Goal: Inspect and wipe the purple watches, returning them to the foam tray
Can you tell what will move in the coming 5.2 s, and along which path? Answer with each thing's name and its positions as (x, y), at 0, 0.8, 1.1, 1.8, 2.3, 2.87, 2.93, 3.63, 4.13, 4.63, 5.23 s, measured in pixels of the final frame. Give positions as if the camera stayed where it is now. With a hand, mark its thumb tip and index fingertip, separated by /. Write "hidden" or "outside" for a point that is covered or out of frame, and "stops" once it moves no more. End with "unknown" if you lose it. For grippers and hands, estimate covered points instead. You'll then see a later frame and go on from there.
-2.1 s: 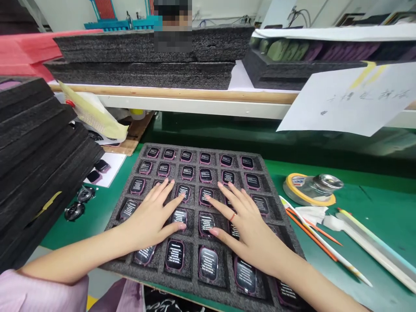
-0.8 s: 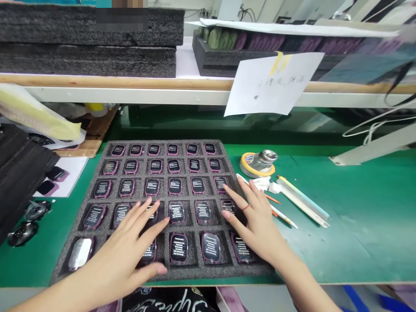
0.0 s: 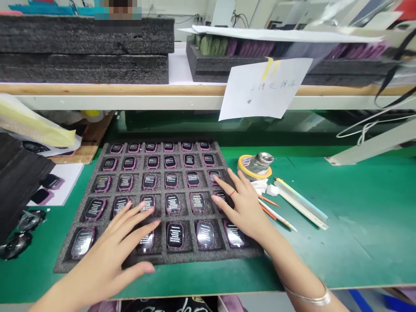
left hand: (146, 257)/(158, 221) (100, 198)/(95, 180) (99, 197)/(94, 181) (97, 197)/(87, 182) (100, 202)/(93, 184) (107, 207)/(98, 186) (111, 209)/(104, 186) (103, 227)/(99, 205) (100, 242)/(92, 216) (123, 242)/(118, 213) (130, 242)/(128, 218)
right hand: (216, 197)/(216, 177) (217, 195)/(216, 176) (218, 195)/(218, 176) (220, 194)/(221, 176) (233, 190)/(227, 176) (229, 191)/(225, 179) (229, 191)/(225, 180) (223, 198)/(224, 178) (152, 245)/(150, 211) (148, 243)/(148, 208) (160, 235)/(162, 202)

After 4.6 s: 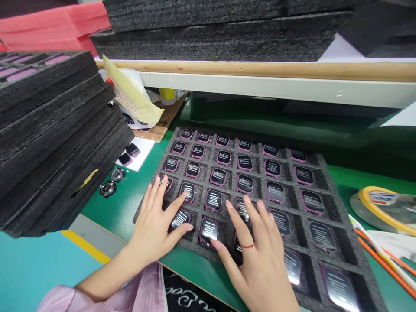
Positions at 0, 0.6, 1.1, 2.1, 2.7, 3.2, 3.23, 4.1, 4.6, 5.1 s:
left hand: (187, 221)/(187, 193) (195, 225)/(198, 202) (245, 245)/(248, 210) (279, 287)/(297, 258) (277, 275)/(304, 264) (273, 273)/(298, 263) (273, 273)/(298, 262) (199, 242)/(214, 237) (194, 248)/(207, 242) (159, 232)/(168, 228)
right hand: (218, 236)/(229, 202) (236, 235)/(248, 202) (288, 253)/(295, 226) (332, 265)/(351, 239) outside/(376, 293) outside/(392, 302) outside/(382, 297) (263, 278)/(264, 254) (249, 277)/(251, 253) (215, 257)/(219, 232)

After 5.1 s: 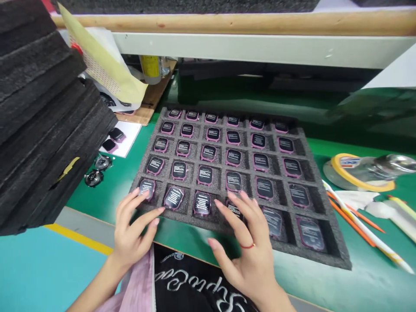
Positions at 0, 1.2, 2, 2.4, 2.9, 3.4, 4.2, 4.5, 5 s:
orange stick tool: (352, 223) (352, 223) (352, 223) (352, 223) (328, 198) (350, 184) (342, 124) (340, 124) (328, 118)
purple watch: (281, 127) (281, 127) (281, 127) (281, 127) (281, 127) (281, 127) (272, 135) stops
left hand: (152, 216)/(161, 211) (143, 211)/(139, 193) (141, 210)/(129, 187) (199, 229)/(209, 220) unknown
right hand: (210, 231)/(212, 207) (173, 228)/(171, 202) (219, 233)/(211, 219) (357, 230)/(415, 211) (359, 208)/(347, 200) (370, 199)/(351, 171) (318, 109)/(305, 110) (303, 116)/(298, 116) (294, 117)/(291, 116)

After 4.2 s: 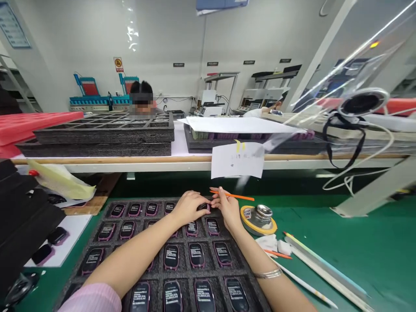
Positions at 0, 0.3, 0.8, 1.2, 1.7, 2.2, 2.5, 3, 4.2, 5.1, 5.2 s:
orange stick tool: (233, 195) (234, 194) (226, 190) (232, 194) (213, 189) (210, 192) (209, 192) (209, 192) (184, 188) (189, 194) (191, 192)
left hand: (209, 213)/(209, 206) (212, 212)/(209, 204) (209, 212)/(207, 196) (202, 213)/(193, 208) (194, 216)/(194, 210) (192, 215)/(190, 206) (191, 216)/(187, 202) (190, 214)/(177, 212) (175, 209)/(172, 196) (171, 212)/(165, 207) (166, 214)/(159, 213)
right hand: (214, 188)/(211, 188) (212, 192)/(212, 190) (208, 193)/(208, 191) (211, 192)/(211, 191) (194, 189)/(193, 187) (193, 194)/(192, 191) (191, 196)/(191, 193) (191, 195)/(191, 192) (172, 188)/(171, 188) (173, 196)/(173, 193) (175, 195)/(174, 192)

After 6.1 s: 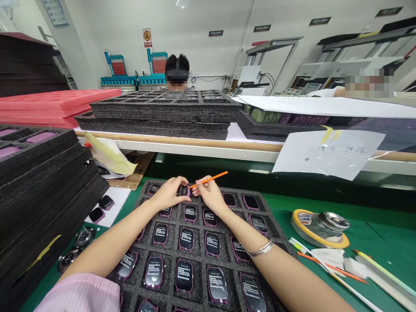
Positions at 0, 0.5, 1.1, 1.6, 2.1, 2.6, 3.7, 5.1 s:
orange stick tool: (209, 179) (212, 178) (189, 177) (189, 178) (192, 175) (193, 172) (174, 176) (173, 188)
purple watch: hidden (168, 192) (165, 190) (165, 190) (171, 189) (175, 188) stops
left hand: (190, 200)/(189, 185) (177, 199)/(175, 194) (172, 199)/(170, 192) (172, 199)/(167, 185) (171, 181)/(167, 187) (163, 195)/(161, 190) (158, 195)/(155, 178) (156, 212)/(152, 192)
right hand: (193, 180)/(192, 177) (193, 177)/(192, 175) (173, 178)/(173, 175) (174, 180)/(174, 177) (177, 176)/(175, 174) (176, 173)/(175, 171) (160, 179)/(160, 176) (158, 191)/(158, 191)

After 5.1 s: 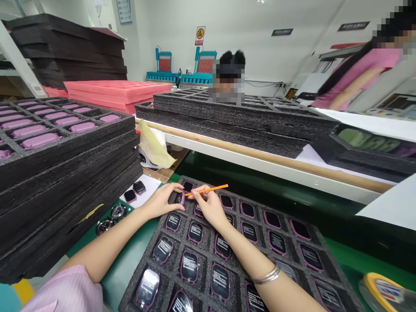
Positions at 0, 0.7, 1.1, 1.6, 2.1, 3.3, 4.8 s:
orange stick tool: (207, 191) (228, 189) (234, 196) (231, 198) (250, 196) (263, 216) (300, 229)
purple watch: (181, 202) (181, 202) (195, 209) (196, 204) (198, 206) hidden (207, 207)
purple watch: (200, 210) (200, 210) (200, 210) (200, 210) (200, 210) (220, 215) hidden
left hand: (185, 210)/(184, 189) (188, 209)/(192, 194) (206, 219)/(208, 211) (204, 218)/(205, 197) (207, 218)/(208, 202) (229, 229)/(229, 213) (259, 241)/(260, 230)
right hand: (191, 190)/(189, 189) (209, 187)/(206, 186) (217, 191)/(214, 189) (213, 195)/(211, 196) (230, 193)/(227, 194) (242, 209)/(240, 213) (273, 218)/(269, 222)

